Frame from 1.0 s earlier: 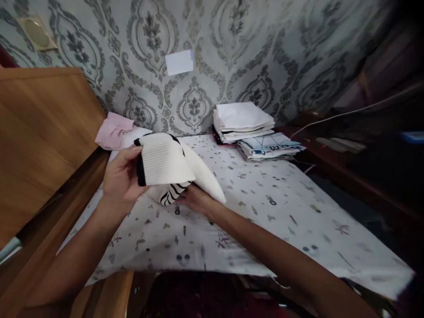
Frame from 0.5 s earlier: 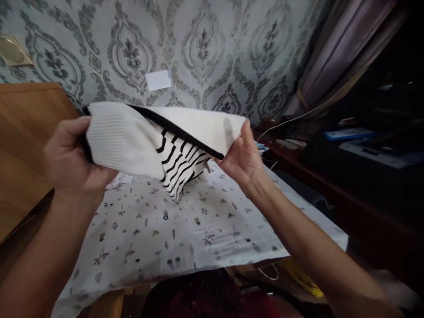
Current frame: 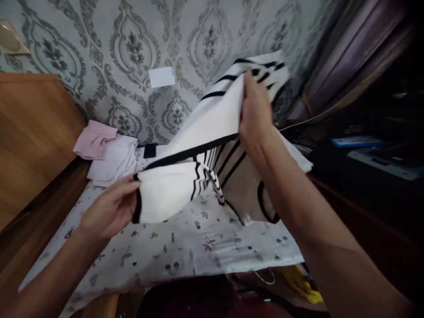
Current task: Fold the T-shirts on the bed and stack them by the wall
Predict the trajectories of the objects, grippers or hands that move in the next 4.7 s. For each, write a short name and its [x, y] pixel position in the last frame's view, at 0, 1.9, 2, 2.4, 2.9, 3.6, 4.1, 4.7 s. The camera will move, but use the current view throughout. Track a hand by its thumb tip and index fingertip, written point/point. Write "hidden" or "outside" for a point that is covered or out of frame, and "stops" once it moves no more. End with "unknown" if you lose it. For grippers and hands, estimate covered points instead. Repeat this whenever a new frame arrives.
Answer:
white sleeveless top with black stripes: [211, 157] [178, 186] [174, 194] [177, 200] [178, 205] [177, 202] stops
right hand: [236, 74]/[232, 73] [226, 182]/[225, 171] [228, 193]/[226, 182] [228, 188]/[234, 190] unknown

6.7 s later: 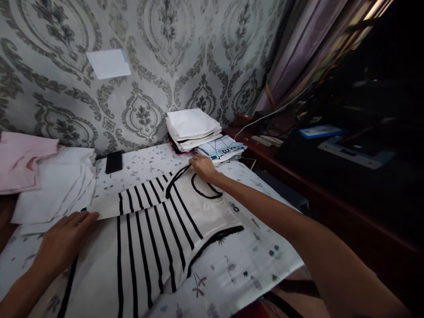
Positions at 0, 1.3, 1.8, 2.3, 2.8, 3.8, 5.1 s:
white sleeveless top with black stripes: [150, 231] [158, 233] [158, 234] [154, 237] [151, 236] [153, 235] [151, 232]
left hand: [84, 225]/[98, 217] [139, 211]/[145, 205] [132, 213]/[140, 209] [87, 229]/[98, 225] [114, 239]/[117, 223] [121, 213]/[117, 199] unknown
right hand: [194, 164]/[191, 165] [186, 172]/[182, 168] [185, 177]/[182, 178] [138, 222]/[130, 216] [97, 206]/[101, 214] [177, 177]/[180, 169] [240, 229]/[228, 224]

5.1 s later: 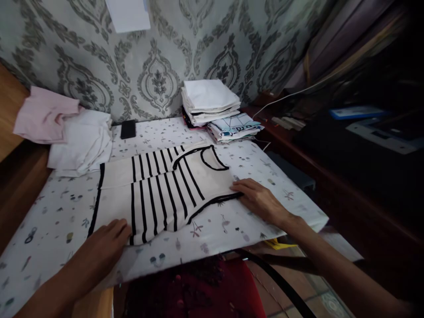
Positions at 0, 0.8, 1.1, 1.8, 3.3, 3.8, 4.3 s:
white sleeveless top with black stripes: [160, 189] [161, 176] [162, 174] [159, 178] [159, 178] [167, 176] [166, 176]
right hand: [242, 195]/[230, 191] [218, 167]/[219, 167] [179, 173]/[181, 173] [175, 166]/[172, 168] [167, 166]/[165, 166] [200, 149]/[200, 142] [197, 148]/[192, 143]

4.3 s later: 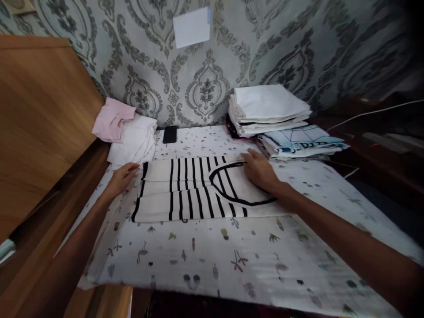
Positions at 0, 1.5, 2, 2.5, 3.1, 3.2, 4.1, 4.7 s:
left hand: [140, 170]/[142, 167] [146, 184]/[143, 186] [150, 193]/[148, 184] [143, 187]/[148, 178] [143, 187]/[143, 182] [144, 187]/[144, 182] [152, 186]/[153, 184] [151, 182]/[153, 175]
right hand: [245, 163]/[238, 156] [213, 183]/[214, 183] [212, 183]/[213, 183] [213, 184]/[214, 185] [215, 183]/[220, 186] [215, 184]/[219, 186] [215, 178]/[214, 179] [218, 177]/[217, 180]

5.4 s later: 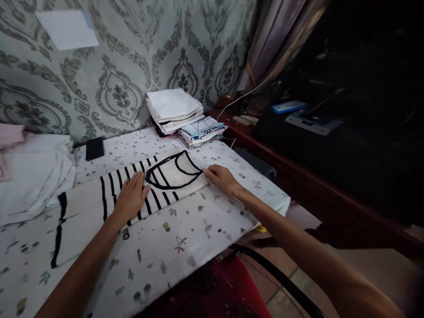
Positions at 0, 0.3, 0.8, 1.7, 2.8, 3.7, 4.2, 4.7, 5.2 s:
white sleeveless top with black stripes: [135, 193] [136, 191] [136, 191] [138, 191] [140, 190] [140, 190] [139, 190] [140, 185] [158, 185]
left hand: [148, 186]/[145, 174] [148, 186]/[146, 173] [148, 185]/[147, 174] [89, 213]/[85, 199] [172, 147]/[176, 145] [94, 172]/[99, 168] [69, 195]/[69, 193] [93, 162]/[99, 159] [148, 161]/[142, 163]
right hand: [204, 169]/[209, 178] [204, 173]/[208, 177] [207, 177]/[206, 176] [133, 192]/[133, 179] [208, 180]/[210, 179] [159, 206]/[157, 208] [63, 258]/[58, 260] [108, 217]/[105, 212] [154, 208]/[146, 201]

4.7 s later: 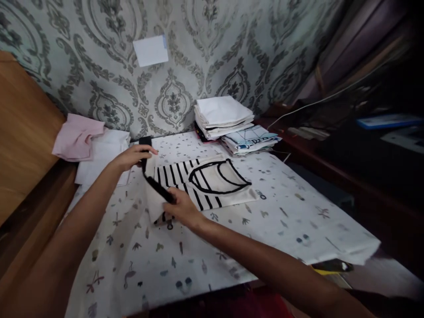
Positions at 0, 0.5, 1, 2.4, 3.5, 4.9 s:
white sleeveless top with black stripes: [189, 184] [203, 188] [203, 188] [205, 186] [204, 186] [221, 179]
left hand: [153, 156]/[155, 155] [195, 163]/[188, 164] [187, 162]/[186, 162] [164, 165]/[164, 166] [159, 233]/[170, 219] [213, 156]/[208, 158]
right hand: [163, 206]/[161, 201] [201, 209]/[194, 200] [202, 205]/[195, 195] [176, 181]/[179, 170] [175, 181]/[178, 171] [214, 154]/[200, 154]

